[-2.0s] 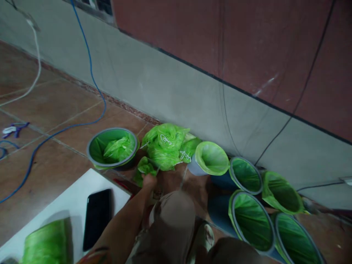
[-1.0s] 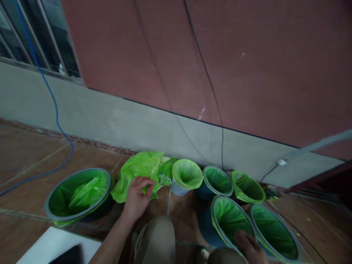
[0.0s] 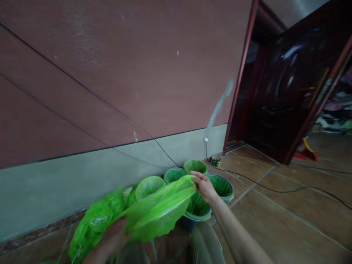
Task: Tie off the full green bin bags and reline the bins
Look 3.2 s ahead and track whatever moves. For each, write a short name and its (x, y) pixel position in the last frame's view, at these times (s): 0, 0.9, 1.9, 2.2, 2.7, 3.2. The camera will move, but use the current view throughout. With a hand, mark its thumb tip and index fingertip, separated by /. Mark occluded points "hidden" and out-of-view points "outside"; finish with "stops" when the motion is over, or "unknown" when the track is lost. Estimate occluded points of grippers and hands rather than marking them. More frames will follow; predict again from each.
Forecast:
green plastic bin bag: (158, 210) (161, 206) (158, 204) (156, 196) (158, 193) (157, 204)
left hand: (128, 233)/(129, 219) (151, 186)/(156, 178) (138, 202)/(141, 188) (122, 206)/(123, 198) (107, 207)/(109, 210) (118, 204)/(114, 206)
right hand: (190, 178)/(190, 173) (175, 182)/(171, 183) (179, 187)/(171, 183) (189, 190)/(179, 178) (203, 193)/(195, 182) (198, 202)/(191, 198)

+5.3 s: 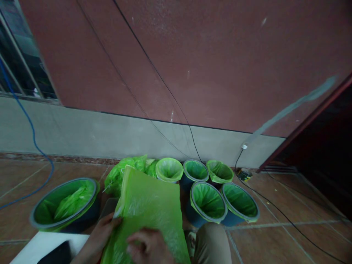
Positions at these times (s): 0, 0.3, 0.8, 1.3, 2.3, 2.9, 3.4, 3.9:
green plastic bin bag: (150, 214) (145, 221) (137, 229) (145, 222) (151, 214) (157, 183) (165, 199) (151, 218)
left hand: (127, 220)/(126, 215) (122, 230)/(122, 222) (108, 239)/(107, 229) (110, 218)/(108, 210) (114, 197)/(112, 191) (117, 177)/(117, 161) (122, 176)/(118, 161) (114, 205)/(119, 192)
right hand: (131, 237)/(129, 236) (163, 203)/(167, 194) (171, 206)/(162, 216) (190, 193)/(190, 185) (206, 184)/(206, 176) (212, 179)/(207, 174) (221, 170)/(219, 174) (189, 193)/(190, 193)

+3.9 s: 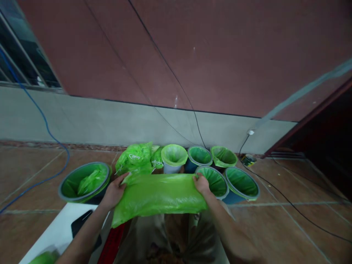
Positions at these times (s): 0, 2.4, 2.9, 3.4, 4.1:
green plastic bin bag: (159, 195) (154, 185) (157, 185) (160, 184) (177, 171)
right hand: (193, 175)/(194, 175) (167, 184)/(169, 174) unknown

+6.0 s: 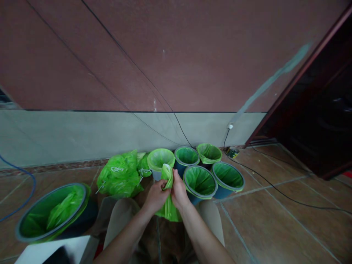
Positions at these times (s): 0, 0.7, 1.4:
left hand: (169, 190)/(172, 187) (157, 182)/(158, 187) (157, 194)/(164, 190)

